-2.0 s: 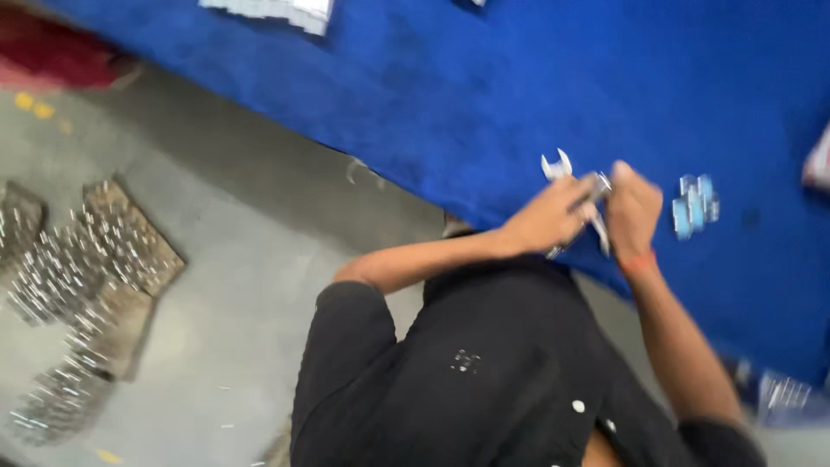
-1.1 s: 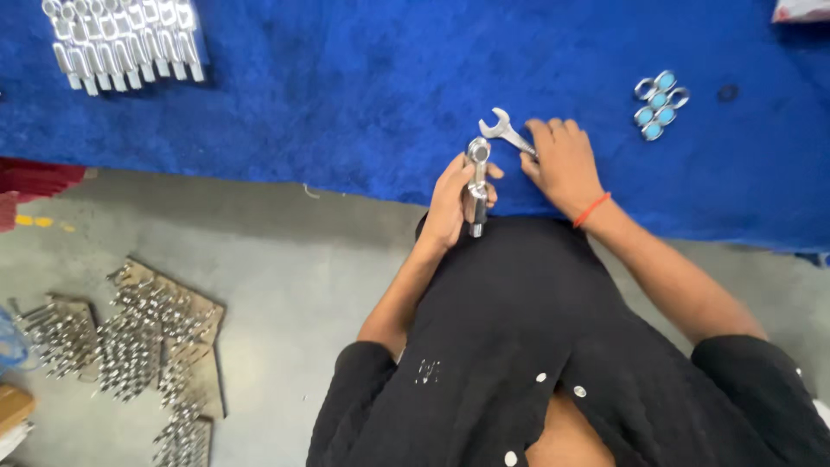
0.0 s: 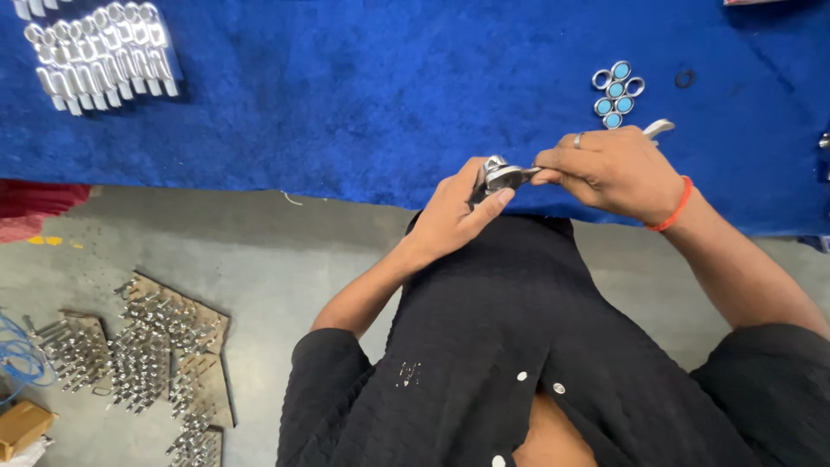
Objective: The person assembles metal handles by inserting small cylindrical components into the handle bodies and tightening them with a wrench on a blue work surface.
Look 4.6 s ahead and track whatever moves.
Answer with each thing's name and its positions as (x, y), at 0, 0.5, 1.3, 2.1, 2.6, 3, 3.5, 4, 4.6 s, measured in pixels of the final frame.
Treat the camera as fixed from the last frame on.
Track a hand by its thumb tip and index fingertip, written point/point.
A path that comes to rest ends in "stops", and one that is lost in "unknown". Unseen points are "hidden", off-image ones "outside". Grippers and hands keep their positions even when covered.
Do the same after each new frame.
silver open-ended wrench: (584, 154) (526, 154) (615, 132) (529, 159) (558, 142) (536, 154) (611, 138) (620, 136) (599, 142)
chrome handle body: (490, 179) (465, 129) (510, 166) (487, 191) (482, 164) (521, 109) (523, 130) stops
left hand: (504, 192)/(500, 169) (493, 142)/(479, 130) (515, 186)/(494, 164) (490, 212)/(478, 193) (490, 185)/(484, 172) (532, 103)/(517, 103) (540, 154)/(525, 126) (543, 159)/(532, 137) (543, 157)/(534, 123)
right hand: (539, 182)/(540, 169) (520, 158)/(513, 160) (540, 173)/(574, 164) (517, 171)/(541, 154) (523, 162)/(539, 160) (536, 123)/(522, 150) (561, 146)/(565, 136) (567, 150)/(575, 139) (558, 149)/(561, 151)

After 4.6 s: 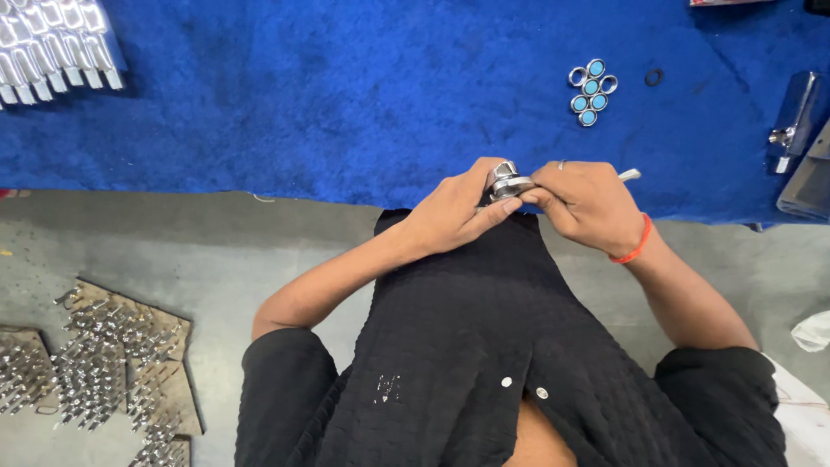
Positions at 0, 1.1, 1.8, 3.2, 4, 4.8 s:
silver open-ended wrench: (565, 183) (644, 173) (600, 179) (483, 145) (487, 133) (490, 101)
chrome handle body: (499, 179) (518, 169) (501, 182) (320, 80) outside hidden
left hand: (514, 206)/(505, 169) (515, 184)/(497, 164) (500, 203)/(479, 178) (331, 103)/(320, 72) outside (625, 251)/(647, 286)
right hand: (528, 195)/(531, 195) (550, 186)/(581, 178) (525, 186)/(549, 187) (472, 132)/(483, 118) (442, 134)/(451, 120) (427, 109)/(431, 86)

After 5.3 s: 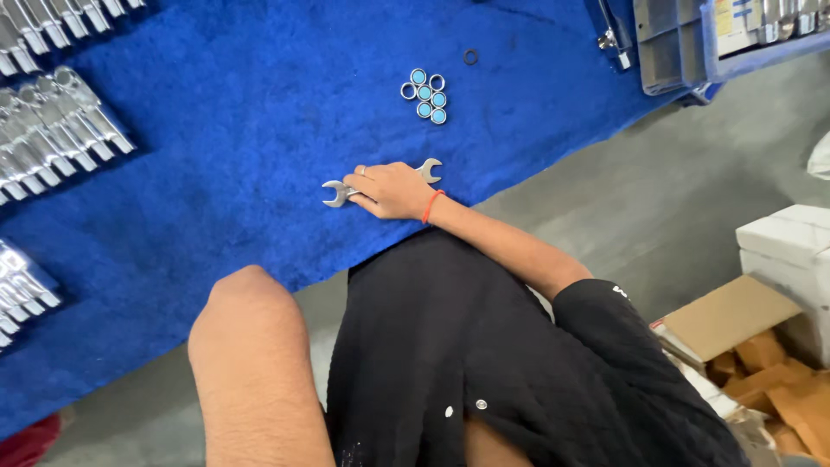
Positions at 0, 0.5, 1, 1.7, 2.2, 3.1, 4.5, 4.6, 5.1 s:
silver open-ended wrench: (383, 183) (393, 171) (407, 178) stops
chrome handle body: (612, 30) (612, 30) (601, 38) (439, 189) (401, 210) (392, 217) (398, 220) (399, 219) (407, 221)
black rubber washer: (469, 56) (469, 56) (469, 56) (469, 56) (497, 44) hidden hidden hidden hidden
chrome aerator with blue insert: (418, 77) (418, 77) (418, 77) (418, 77) (418, 77) (444, 79) (382, 188) (377, 189) (384, 188)
left hand: (491, 331)/(546, 337) (505, 422)/(587, 439) unknown
right hand: (352, 200)/(349, 185) (361, 196)/(354, 180) (570, 75)/(577, 57) (448, 194)/(435, 167) (503, 55)/(505, 39) (462, 76)/(461, 65) (406, 191)/(398, 173) (401, 192)/(398, 175) (414, 189)/(412, 170)

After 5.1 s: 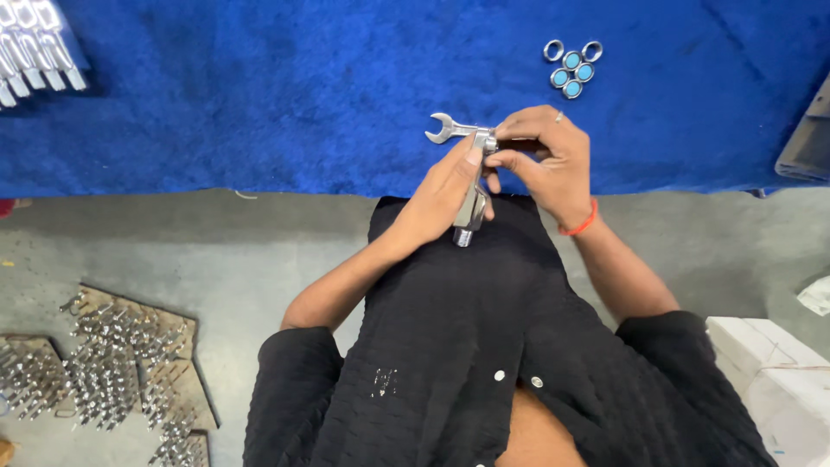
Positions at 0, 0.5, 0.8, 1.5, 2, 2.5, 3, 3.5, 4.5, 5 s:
silver open-ended wrench: (482, 132) (482, 132) (482, 132) (482, 132) (482, 132) (482, 132) (482, 132) (482, 132) (520, 99) (570, 128)
chrome handle body: (472, 189) (477, 188) (479, 194) (491, 156) (440, 162) (509, 136) (480, 93) (486, 137) (440, 141) (467, 134)
chrome aerator with blue insert: (490, 144) (503, 146) (504, 150) hidden hidden hidden hidden hidden (440, 86) (460, 103)
left hand: (472, 151)/(499, 139) (479, 153)/(504, 135) (482, 154)/(511, 138) (481, 160)/(496, 119) (459, 106)/(475, 127) (529, 113)/(542, 93) (486, 101)/(489, 48) (485, 121)/(489, 88) (432, 112)/(455, 107) (461, 136)/(478, 115)
right hand: (491, 157)/(501, 136) (500, 159)/(507, 137) (506, 157)/(506, 149) (486, 133)/(483, 151) (502, 126)/(518, 129) (554, 95)/(553, 105) (516, 54)/(487, 89) (485, 95)/(497, 95) (500, 104)/(506, 80) (532, 144)/(531, 130)

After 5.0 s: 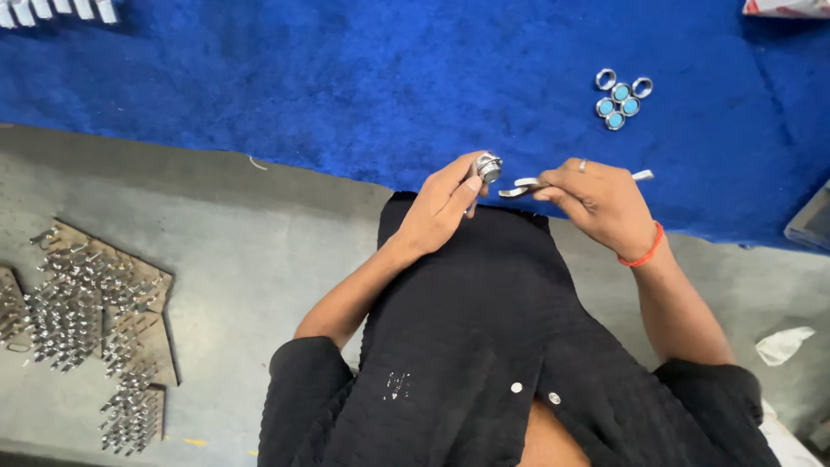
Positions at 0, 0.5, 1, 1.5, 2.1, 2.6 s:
silver open-ended wrench: (576, 184) (606, 140) (594, 141) (493, 129) (629, 112) (593, 138)
chrome handle body: (481, 178) (497, 169) (502, 172) (475, 118) (514, 140) (502, 162)
left hand: (476, 179)/(493, 160) (488, 190)/(486, 168) (500, 189)/(485, 168) (487, 129)/(482, 106) (512, 165)/(496, 140) (501, 182)/(484, 157)
right hand: (540, 194)/(541, 181) (535, 179)/(556, 164) (535, 173)/(554, 167) (494, 137)/(486, 155) (546, 151)/(583, 144) (534, 158)/(554, 159)

